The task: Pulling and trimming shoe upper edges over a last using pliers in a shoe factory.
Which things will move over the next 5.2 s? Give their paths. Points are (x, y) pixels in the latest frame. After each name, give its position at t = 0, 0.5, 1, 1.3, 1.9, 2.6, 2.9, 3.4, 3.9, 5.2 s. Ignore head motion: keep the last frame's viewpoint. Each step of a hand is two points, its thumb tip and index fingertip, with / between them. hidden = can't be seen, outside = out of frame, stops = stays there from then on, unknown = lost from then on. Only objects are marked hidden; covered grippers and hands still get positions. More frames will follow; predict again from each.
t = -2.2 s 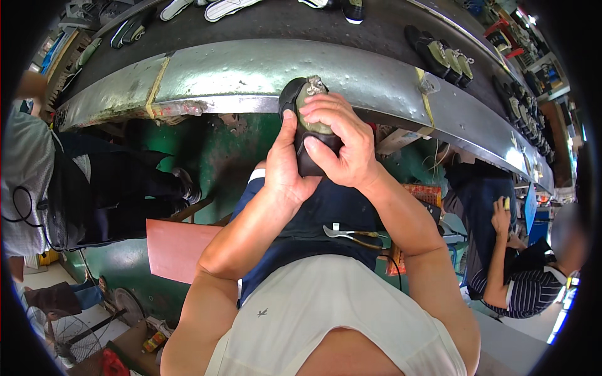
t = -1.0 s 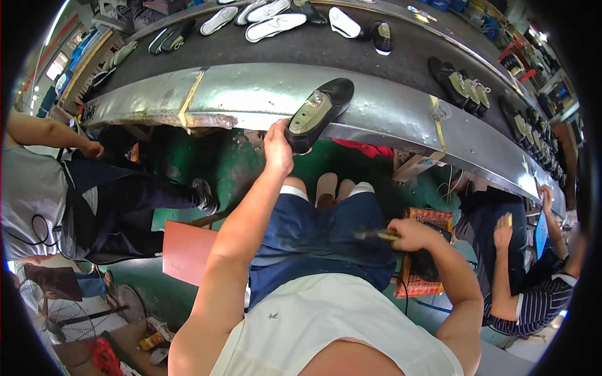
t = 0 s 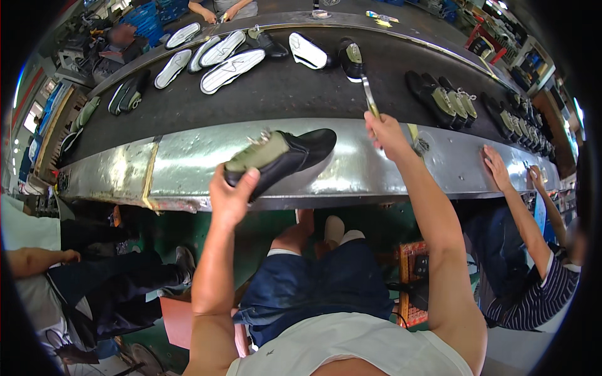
black shoe on green last: (279, 160) (289, 87) (302, 92) stops
metal lasting pliers: (371, 102) (378, 66) (396, 63) (394, 81) (396, 81) (362, 48) (357, 58) (346, 72) stops
black shoe with white insole: (351, 59) (351, 59) (365, 55) (371, 56) (372, 56) (340, 35) (344, 30) stops
black shoe with white insole: (232, 70) (232, 70) (232, 70) (241, 73) (247, 68) (239, 61) (257, 48) (323, 26) (376, 42) (376, 42)
black shoe with white insole: (223, 48) (223, 48) (223, 48) (223, 48) (223, 48) (223, 48) (223, 48) (223, 48) (223, 48) (237, 80)
black shoe with white insole: (202, 54) (202, 54) (202, 54) (202, 54) (202, 54) (202, 54) (202, 54) (202, 54) (202, 54) (213, 71)
left hand: (255, 170)/(241, 161) (277, 104)/(262, 93) (245, 84)/(218, 82) (226, 80)/(211, 74) (225, 69)/(219, 76) (213, 69)/(218, 80) (231, 58)/(238, 67) (302, 27)/(304, 35) (339, 36)/(337, 37) (223, 75)/(204, 82)
right hand: (365, 114)/(368, 127) (367, 77)/(377, 86) (377, 64)/(381, 69) (396, 71)/(384, 70) (397, 68)/(387, 70) (361, 42)/(358, 49) (352, 59)/(351, 65) (331, 89)/(341, 89) (332, 90)/(341, 88) (334, 86)/(345, 83)

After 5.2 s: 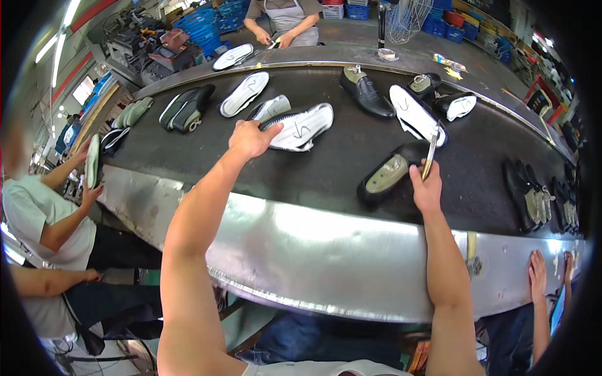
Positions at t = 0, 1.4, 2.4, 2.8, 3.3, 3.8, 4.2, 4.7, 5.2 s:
metal lasting pliers: (430, 156) (366, 192) (353, 211) (372, 192) outside outside (339, 360) (340, 364) (334, 353)
black shoe with white insole: (297, 129) (268, 251) stops
black shoe with white insole: (269, 111) (231, 224) stops
black shoe with white insole and beaded buckle: (245, 94) (245, 94) (255, 97) (210, 124) outside outside outside outside (319, 374)
left hand: (280, 126)/(256, 126) (224, 142)/(209, 141) (247, 104)/(239, 105) (161, 148)/(165, 128) (338, 375)/(342, 352) (320, 362)/(326, 341) (316, 354)/(323, 339) (319, 348)/(323, 332) (318, 349)/(322, 331)
right hand: (412, 167)/(424, 162) (369, 221)/(380, 195) (358, 232)/(366, 207) (368, 219)/(385, 197) outside outside outside/(344, 375) outside/(346, 375) (331, 368)/(342, 363)

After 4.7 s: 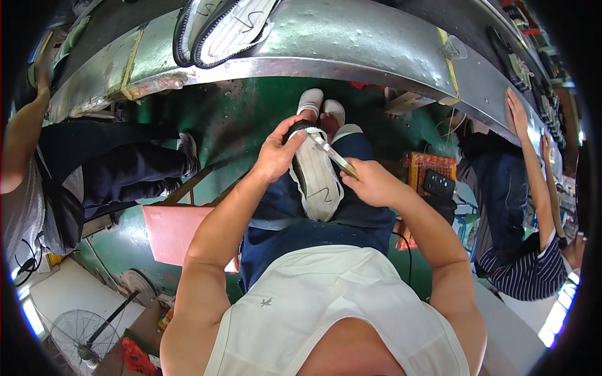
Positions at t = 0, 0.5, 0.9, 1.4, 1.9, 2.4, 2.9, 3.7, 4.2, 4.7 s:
metal lasting pliers: (335, 156) (325, 132) (327, 111) (379, 131) (380, 168) (354, 202) (353, 201) (352, 193) (363, 165) (356, 161)
black shoe with white insole and beaded buckle: (314, 172) (313, 171) (315, 172) (341, 183) (348, 184) (348, 182) (348, 179) (342, 175) (345, 173) (347, 172)
left hand: (305, 133)/(306, 117) (304, 138)/(304, 116) (297, 174)/(294, 149) (318, 188)/(326, 155) (327, 203)/(336, 174) (332, 213)/(319, 168) (333, 215)/(318, 168) (316, 173)/(316, 162) (335, 181)/(341, 157) (341, 187)/(346, 163)
right hand: (342, 179)/(345, 173) (326, 150)/(337, 149) (314, 136)/(326, 129) (363, 157)/(366, 149) (373, 191)/(375, 181) (372, 208)/(371, 196) (373, 215)/(365, 199) (369, 207)/(367, 189) (373, 183)/(377, 178) (360, 171)/(368, 169)

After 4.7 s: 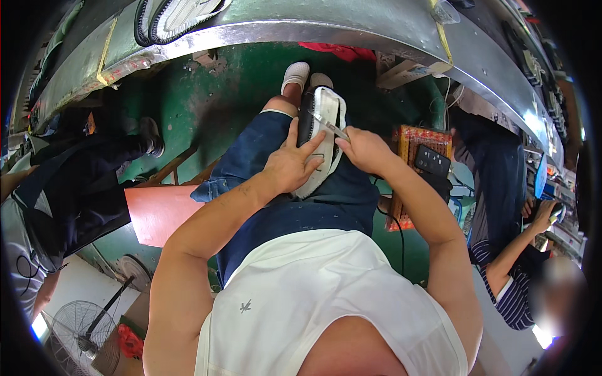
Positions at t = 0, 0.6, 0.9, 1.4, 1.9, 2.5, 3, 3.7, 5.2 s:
metal lasting pliers: (334, 130) (346, 150) (371, 160) (351, 160) (337, 142) (331, 143) (335, 145) (344, 118) (321, 176)
black shoe with white insole and beaded buckle: (320, 141) (324, 144) (325, 135) (314, 151) (320, 151) (314, 146) (315, 148) (319, 149) (318, 157)
left hand: (316, 158)/(322, 132) (307, 187)/(297, 141) (314, 147)/(314, 83) (305, 151)/(306, 134) (302, 138)/(303, 137) (311, 128)/(306, 110) (309, 135)/(304, 109) (316, 137)/(323, 123) (325, 147)/(321, 135)
right hand: (338, 141)/(348, 138) (346, 170)/(346, 171) (360, 179)/(359, 168) (358, 185)/(358, 173) (349, 168)/(362, 163) (337, 165)/(342, 162) (332, 154)/(327, 163) (346, 123)/(349, 139) (355, 195)/(349, 181)

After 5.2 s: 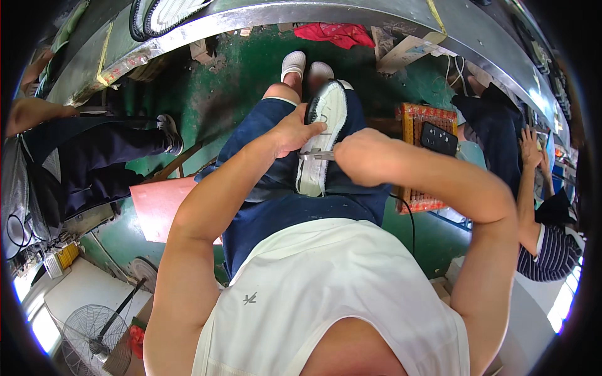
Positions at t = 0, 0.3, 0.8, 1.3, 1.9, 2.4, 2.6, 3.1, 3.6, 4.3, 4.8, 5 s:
metal lasting pliers: (325, 155) (329, 155) (338, 177) (337, 180) (362, 159) (340, 130) (336, 80) (362, 163) (349, 174) stops
black shoe with white insole and beaded buckle: (321, 138) (316, 135) (322, 134) (322, 129) (325, 133) (318, 134) (322, 132) (315, 79) (300, 43) (291, 41) (293, 34) (296, 30)
left hand: (327, 127)/(323, 116) (315, 129)/(311, 112) (324, 138)/(307, 106) (323, 152)/(300, 119) (320, 167)/(301, 126) (311, 132)/(298, 119) (318, 119)/(307, 108) (281, 50)/(311, 48) (265, 37)/(326, 43) (251, 37)/(315, 42) (249, 14)/(314, 13) (257, 13)/(315, 9)
right hand: (362, 173)/(354, 160) (344, 161)/(344, 155) (357, 182)/(356, 170) (356, 190)/(361, 183) (368, 176)/(375, 183) (349, 144)/(357, 154) (340, 93)/(348, 113) (358, 169)/(369, 168) (359, 175)/(364, 159) (346, 146)/(345, 123) (318, 110)/(318, 57) (321, 103)/(322, 78)

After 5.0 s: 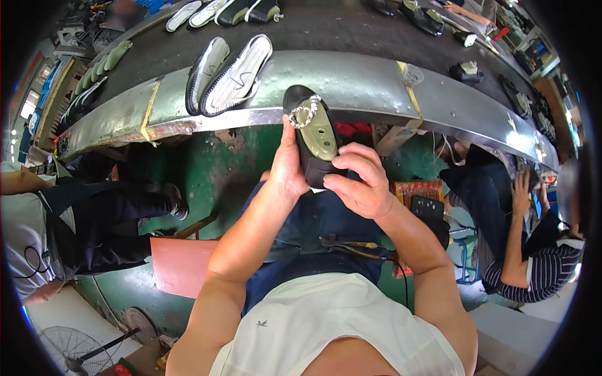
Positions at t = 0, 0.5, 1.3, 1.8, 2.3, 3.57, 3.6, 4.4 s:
metal lasting pliers: (353, 247) (353, 247) (353, 247) (353, 247) (353, 247) (353, 247) (353, 247) (339, 247)
black shoe with white insole: (236, 76) (236, 76) (236, 76) (236, 76) (236, 76) (236, 76) (236, 76) (255, 103)
black shoe with white insole and beaded buckle: (312, 137) (326, 130) (329, 109) (312, 128) (312, 130) (347, 46) (352, 39) (373, 36)
left hand: (285, 119)/(323, 118) (300, 107)/(318, 85) (326, 61)/(343, 86) (285, 121)/(321, 121) (294, 133)/(318, 129) (237, 107)/(210, 85) (228, 105)/(201, 85) (239, 143)/(220, 120)
right hand: (328, 188)/(329, 172) (322, 162)/(339, 101) (321, 120)/(343, 81) (318, 159)/(330, 124) (320, 181)/(323, 166) (374, 49)/(368, 45) (367, 37)/(366, 34) (342, 255)/(346, 240)

